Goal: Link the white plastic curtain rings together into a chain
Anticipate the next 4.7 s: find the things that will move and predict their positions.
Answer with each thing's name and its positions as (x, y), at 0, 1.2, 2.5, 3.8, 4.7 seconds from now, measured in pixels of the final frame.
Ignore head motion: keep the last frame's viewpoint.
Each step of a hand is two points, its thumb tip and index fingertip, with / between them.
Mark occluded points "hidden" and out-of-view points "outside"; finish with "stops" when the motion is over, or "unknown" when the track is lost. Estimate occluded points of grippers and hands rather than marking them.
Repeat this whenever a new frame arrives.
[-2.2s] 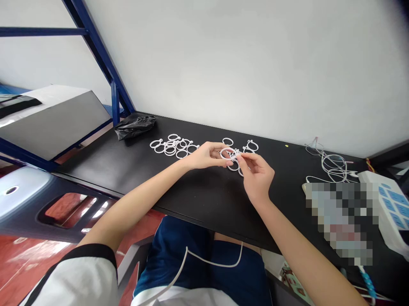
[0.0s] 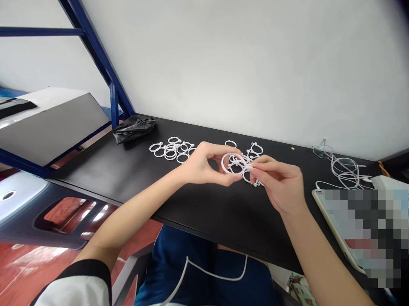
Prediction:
white plastic curtain ring: (233, 164) (239, 177) (238, 176) stops
left hand: (239, 179)/(244, 166) (246, 191)/(252, 173) (246, 190)/(248, 172) (247, 188)/(250, 171) (248, 194)/(250, 173)
right hand: (250, 172)/(253, 169) (259, 181)/(263, 178) (257, 179)/(260, 178) (257, 178)/(260, 177) (255, 179)/(260, 181)

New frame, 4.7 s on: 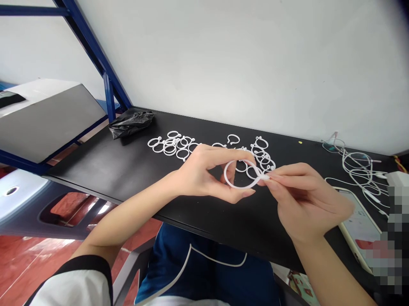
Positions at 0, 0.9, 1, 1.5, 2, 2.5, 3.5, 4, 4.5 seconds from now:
white plastic curtain ring: (242, 173) (243, 173) (243, 173) (244, 174) (244, 178) (220, 146) (192, 146) hidden hidden
left hand: (254, 195)/(257, 172) (254, 193)/(258, 169) (256, 193)/(259, 169) (257, 202)/(257, 168) (256, 205)/(258, 172) (226, 156)/(226, 147) (196, 142)/(191, 137) (220, 156)/(220, 155) (219, 158)/(218, 159)
right hand: (261, 178)/(268, 181) (265, 178)/(270, 176) (264, 177)/(269, 176) (266, 178)/(270, 177) (292, 173)/(281, 175) (253, 168)/(248, 174) (229, 188)/(224, 184) stops

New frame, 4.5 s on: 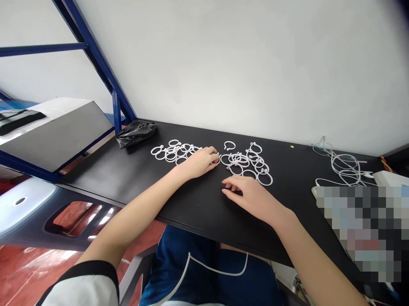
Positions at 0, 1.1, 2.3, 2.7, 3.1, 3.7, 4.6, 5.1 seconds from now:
white plastic curtain ring: (215, 156) (237, 163) (229, 171) (225, 171) (224, 171) (225, 171) (226, 169) (224, 166)
left hand: (217, 163)/(216, 164) (239, 178)/(239, 179) (245, 189)/(238, 165) (243, 187)/(237, 166) (241, 188)/(235, 165) (239, 188)/(237, 164) (241, 188)/(239, 160) (236, 184)/(238, 158)
right hand: (226, 190)/(222, 188) (253, 159)/(252, 161) (255, 169)/(247, 169) (254, 171)/(247, 172) (248, 174)/(245, 173) (247, 174)/(244, 175) (248, 173)/(245, 168) (245, 174)/(244, 167)

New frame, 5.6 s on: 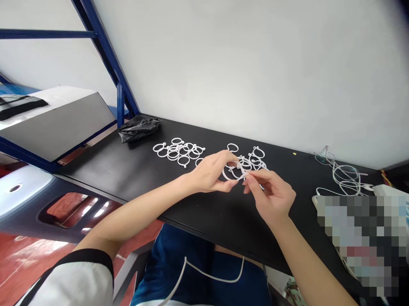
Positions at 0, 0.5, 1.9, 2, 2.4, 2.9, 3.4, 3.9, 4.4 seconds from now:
left hand: (241, 186)/(239, 167) (242, 187)/(241, 167) (244, 190)/(238, 168) (244, 191)/(238, 169) (244, 192)/(238, 170) (246, 195)/(239, 174) (246, 193)/(239, 175) (246, 191)/(238, 175) (245, 190)/(236, 177)
right hand: (246, 179)/(246, 175) (247, 180)/(246, 172) (248, 182)/(251, 172) (247, 183)/(252, 173) (251, 186)/(251, 179) (251, 186)/(250, 183) stops

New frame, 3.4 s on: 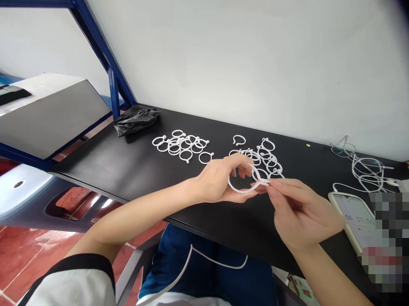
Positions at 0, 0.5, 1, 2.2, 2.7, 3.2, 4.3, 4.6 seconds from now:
white plastic curtain ring: (244, 178) (244, 178) (242, 180) (207, 144) (212, 148) hidden (215, 150) (215, 150)
white plastic curtain ring: (239, 139) (239, 139) (239, 139) (239, 139) (239, 139) (241, 140) (236, 170) (237, 171)
left hand: (262, 198)/(251, 175) (262, 196)/(251, 175) (261, 195)/(248, 177) (215, 149)/(210, 140) (214, 139)/(213, 135) (232, 143)/(239, 138) (252, 190)/(245, 166) (252, 188)/(243, 171)
right hand: (264, 187)/(267, 185) (264, 186)/(266, 185) (263, 187)/(264, 186) (255, 177)/(251, 172) (255, 178)/(249, 174) (266, 185)/(259, 199) (252, 187)/(261, 167) (253, 187)/(250, 178)

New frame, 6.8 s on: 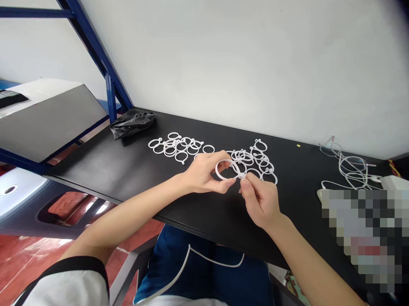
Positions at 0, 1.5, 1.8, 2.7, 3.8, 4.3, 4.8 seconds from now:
white plastic curtain ring: (227, 170) (224, 172) (223, 173) (222, 175) (223, 160) (198, 142) (199, 144)
left hand: (235, 181)/(227, 170) (231, 183)/(220, 174) (231, 184)/(219, 176) (233, 185)/(217, 177) (230, 167)/(228, 160) (206, 144)/(195, 141) (206, 143)/(200, 141)
right hand: (242, 180)/(249, 199) (237, 184)/(238, 197) (235, 187)/(241, 203) (233, 188)/(236, 203) (241, 173)/(234, 170) (249, 162)/(250, 153) (245, 163)/(246, 155)

